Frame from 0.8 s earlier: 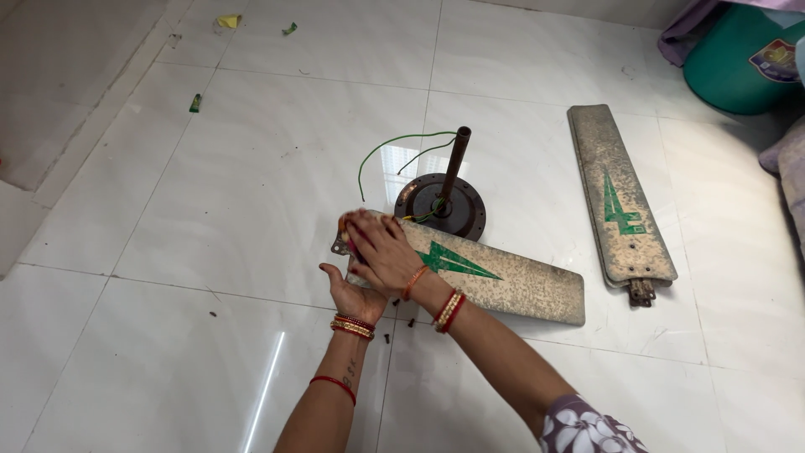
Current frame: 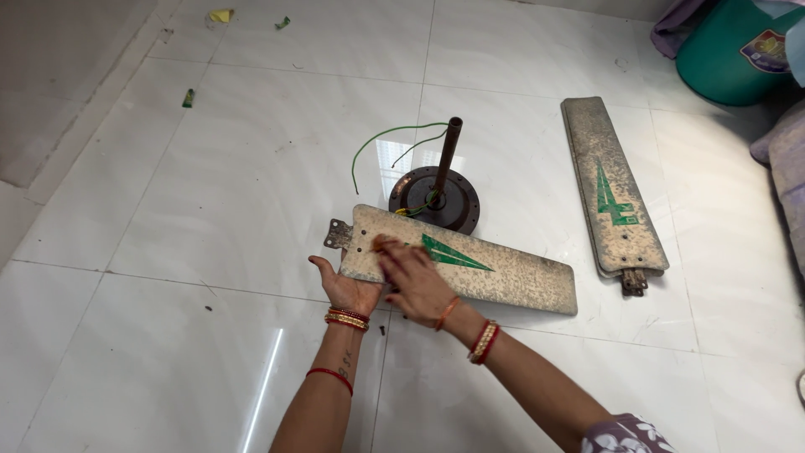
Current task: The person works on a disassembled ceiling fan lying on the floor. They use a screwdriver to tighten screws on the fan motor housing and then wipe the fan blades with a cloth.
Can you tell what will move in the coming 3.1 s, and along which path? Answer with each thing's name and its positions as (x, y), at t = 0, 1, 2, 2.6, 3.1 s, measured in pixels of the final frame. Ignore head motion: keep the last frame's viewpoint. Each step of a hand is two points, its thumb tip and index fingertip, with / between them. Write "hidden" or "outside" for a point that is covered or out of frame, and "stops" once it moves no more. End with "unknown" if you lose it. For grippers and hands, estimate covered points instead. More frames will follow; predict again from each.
small orange cloth: (381, 244) (361, 208) (347, 259) (354, 250) (415, 209)
left hand: (310, 260)/(358, 245) (319, 258)/(365, 235) (316, 256)/(370, 242) (320, 256)/(370, 238) (326, 253)/(371, 236)
right hand: (384, 301)/(379, 257) (355, 253)/(359, 212) (367, 303)/(355, 268) (366, 297)/(360, 260) (400, 250)/(412, 216)

